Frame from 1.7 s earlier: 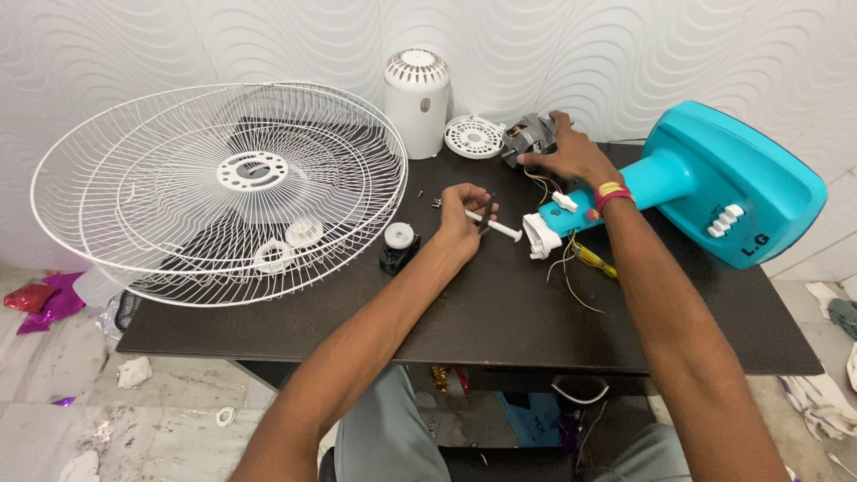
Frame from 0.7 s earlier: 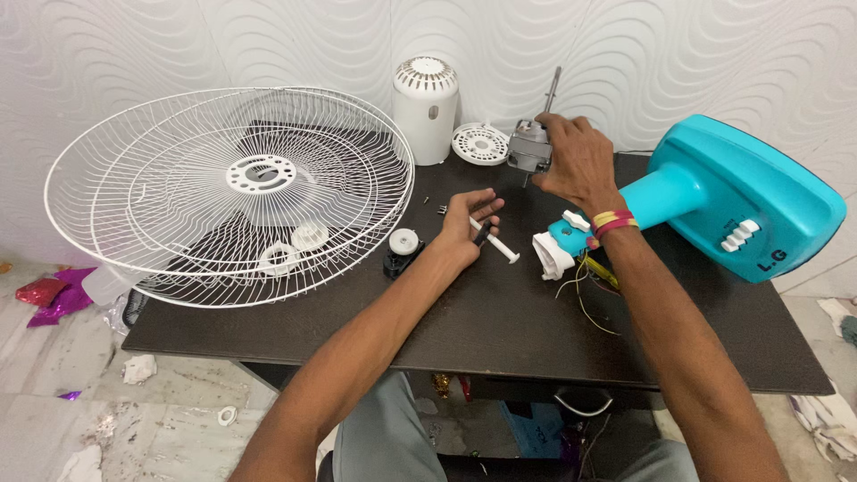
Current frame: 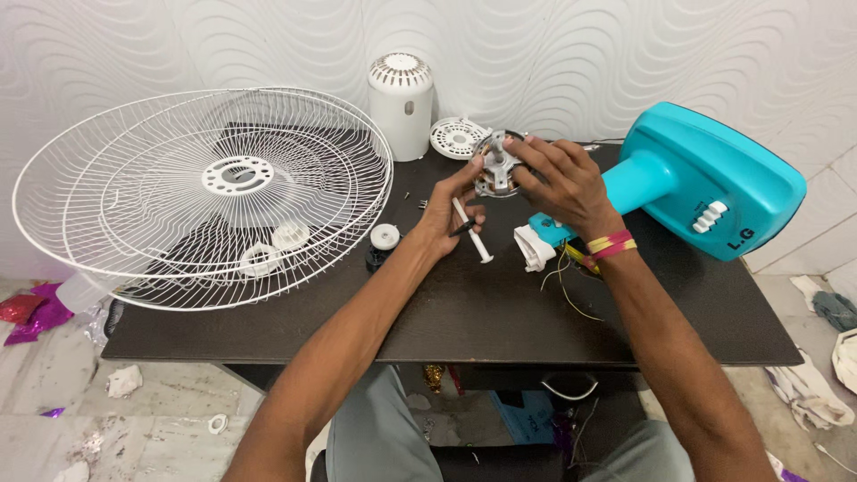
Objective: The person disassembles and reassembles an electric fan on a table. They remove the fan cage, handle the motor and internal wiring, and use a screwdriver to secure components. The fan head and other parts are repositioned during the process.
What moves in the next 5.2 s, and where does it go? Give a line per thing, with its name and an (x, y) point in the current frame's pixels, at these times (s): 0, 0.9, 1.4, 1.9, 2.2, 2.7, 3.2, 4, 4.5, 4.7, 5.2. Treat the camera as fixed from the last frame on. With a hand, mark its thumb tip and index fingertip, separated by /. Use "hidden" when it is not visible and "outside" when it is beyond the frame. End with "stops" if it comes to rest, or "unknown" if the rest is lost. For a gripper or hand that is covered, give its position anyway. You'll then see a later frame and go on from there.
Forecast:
grey metal fan motor: (499, 165) (481, 174) (477, 187) (490, 179) (502, 166) (532, 156) (536, 159) (469, 214) (459, 226) stops
black gearbox with white wheel: (382, 249) (382, 249) (382, 249) (382, 249) (382, 249) (382, 249) (382, 249) (388, 243) (393, 244) (400, 244) (406, 248)
white plastic pin with black link: (471, 230) (464, 237) (464, 237) (464, 237) (464, 237) (482, 223) (461, 179) (469, 174) stops
left hand: (471, 158)/(492, 180) (470, 178)/(470, 187) (481, 193)/(461, 181) (432, 153)/(463, 183) (446, 163)/(461, 185) (477, 241)/(461, 238) (449, 191)/(437, 173) (390, 257)/(375, 227) (388, 275)/(389, 233) (391, 272)/(392, 235) (411, 259)/(398, 230)
right hand: (524, 171)/(524, 170) (487, 204)/(482, 143) (503, 211)/(481, 157) (481, 216)/(497, 145) (484, 199)/(520, 137) (503, 177)/(555, 134) (504, 182)/(557, 138) (472, 240)/(473, 185) (472, 249)/(469, 198) (479, 231)/(466, 197) (482, 231)/(459, 201)

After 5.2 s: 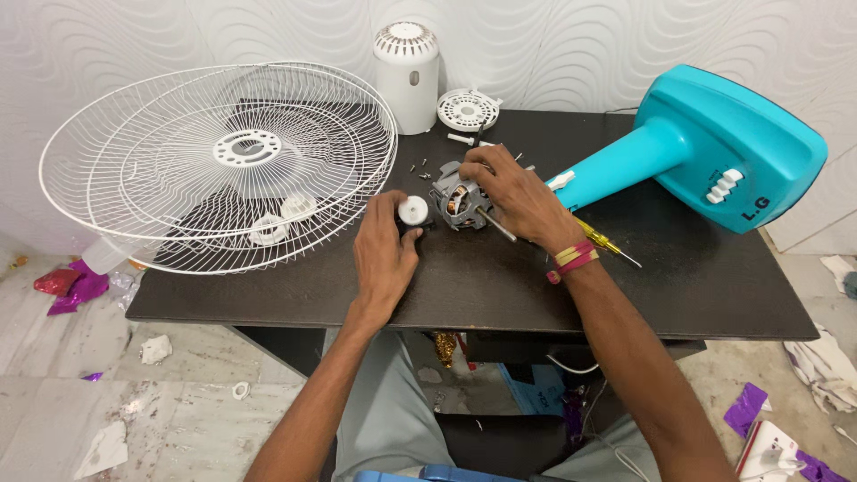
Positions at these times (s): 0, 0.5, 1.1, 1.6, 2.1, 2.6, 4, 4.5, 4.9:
grey metal fan motor: (461, 199) (462, 198) (466, 181) (464, 182) (460, 187) (457, 195) (497, 179) (498, 184) (499, 187)
black gearbox with white wheel: (411, 218) (407, 214) (410, 209) (411, 210) (419, 209) (412, 196) (428, 208) (447, 156) (456, 156)
left hand: (417, 230)/(403, 200) (418, 224)/(400, 193) (411, 213)/(391, 193) (409, 208)/(396, 182) (418, 211)/(416, 187) (402, 199)/(406, 188) (433, 217)/(424, 181) (443, 150)/(448, 133) (457, 144)/(465, 127)
right hand: (490, 203)/(465, 170) (494, 202)/(464, 164) (518, 159)/(506, 136) (465, 192)/(486, 157) (462, 213)/(470, 157) (460, 199)/(469, 175) (494, 152)/(505, 155) (532, 139)/(515, 159) (525, 157)/(517, 160)

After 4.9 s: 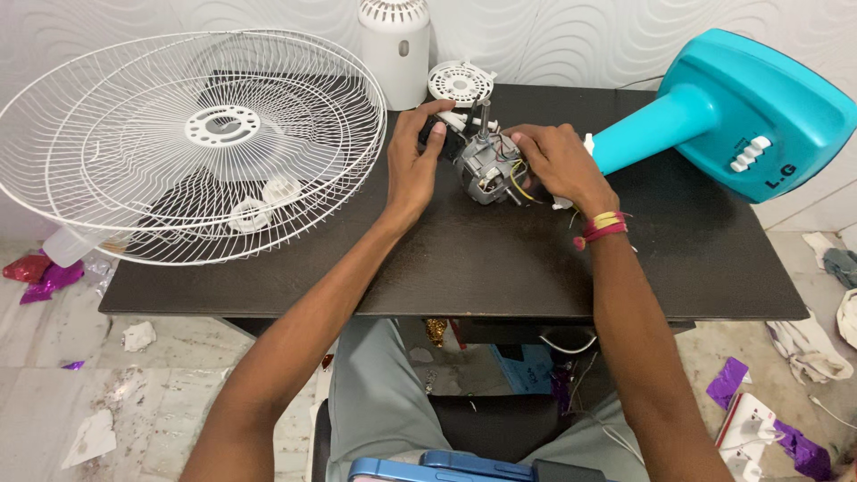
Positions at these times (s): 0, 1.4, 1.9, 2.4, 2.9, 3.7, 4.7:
grey metal fan motor: (489, 167) (491, 143) (485, 137) (485, 137) (490, 149) (492, 140) (492, 140)
black gearbox with white wheel: (443, 135) (460, 139) (494, 173) (506, 185) (525, 180) (511, 182) (515, 203)
left hand: (444, 122)/(452, 104) (474, 170)/(457, 116) (488, 199)/(502, 147) (493, 213)/(513, 138) (483, 186)/(476, 129) (492, 179)/(495, 159) (496, 203)/(498, 178)
right hand: (516, 136)/(507, 139) (491, 140)/(501, 105) (549, 131)/(548, 123) (501, 209)/(520, 171) (524, 202)/(548, 188) (553, 180)/(526, 195) (535, 190)/(521, 219)

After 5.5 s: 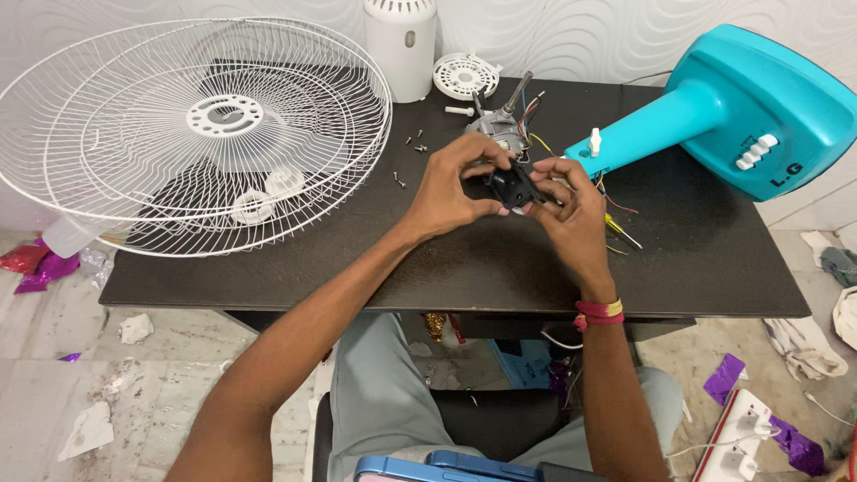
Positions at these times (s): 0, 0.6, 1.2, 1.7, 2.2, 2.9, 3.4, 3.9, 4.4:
left hand: (509, 211)/(508, 164) (501, 227)/(513, 183) (505, 207)/(506, 172) (508, 211)/(501, 179) (497, 212)/(494, 174) (496, 204)/(489, 167) (497, 203)/(473, 139) (497, 201)/(472, 126) (502, 212)/(480, 110)
right hand: (526, 204)/(538, 168) (545, 188)/(547, 182) (544, 194)/(536, 163) (541, 190)/(539, 183) (535, 194)/(533, 182) (517, 204)/(533, 170) (512, 207)/(540, 160) (507, 201)/(544, 158) (498, 196)/(542, 157)

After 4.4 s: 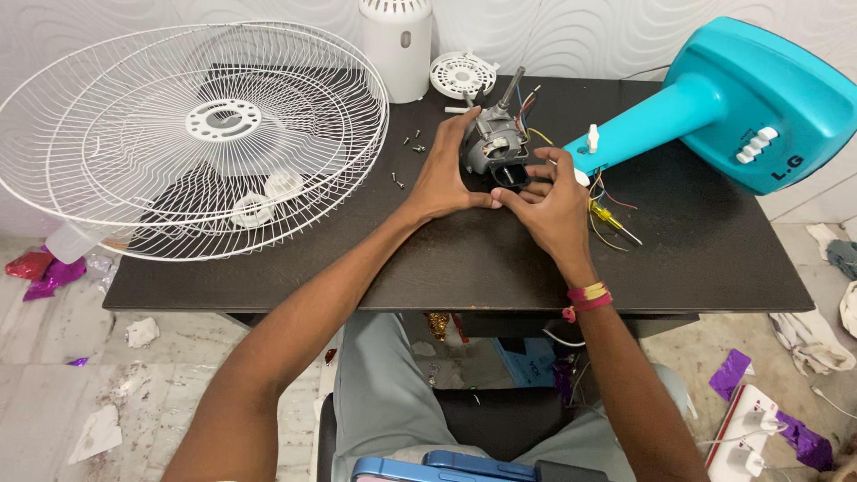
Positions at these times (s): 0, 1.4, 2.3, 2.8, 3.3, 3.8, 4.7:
left hand: (500, 209)/(477, 107) (500, 193)/(479, 118) (493, 194)/(476, 125) stops
right hand: (495, 192)/(540, 153) (513, 192)/(544, 151) (502, 202)/(545, 152) stops

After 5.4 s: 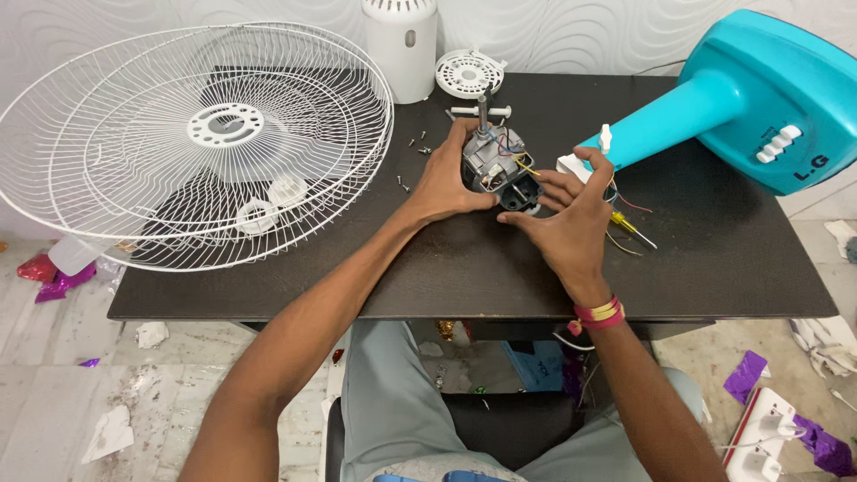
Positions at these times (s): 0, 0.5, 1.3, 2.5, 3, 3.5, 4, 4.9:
black gearbox with white wheel: (520, 193) (525, 194) (524, 176) (522, 179) (522, 180) (527, 179) (520, 188) (524, 188)
left hand: (494, 198)/(483, 126) (508, 189)/(464, 138) (480, 155)/(470, 134) (472, 148)/(474, 139) (474, 148)/(476, 139) (469, 145)/(477, 142) (509, 193)/(476, 126) (513, 189)/(477, 124)
right hand: (499, 211)/(571, 150) (499, 218)/(562, 152) (517, 199)/(557, 159) (501, 199)/(559, 160) (531, 174)/(544, 178) (533, 169)/(550, 168) (513, 184)/(533, 174) (518, 186)/(538, 176)

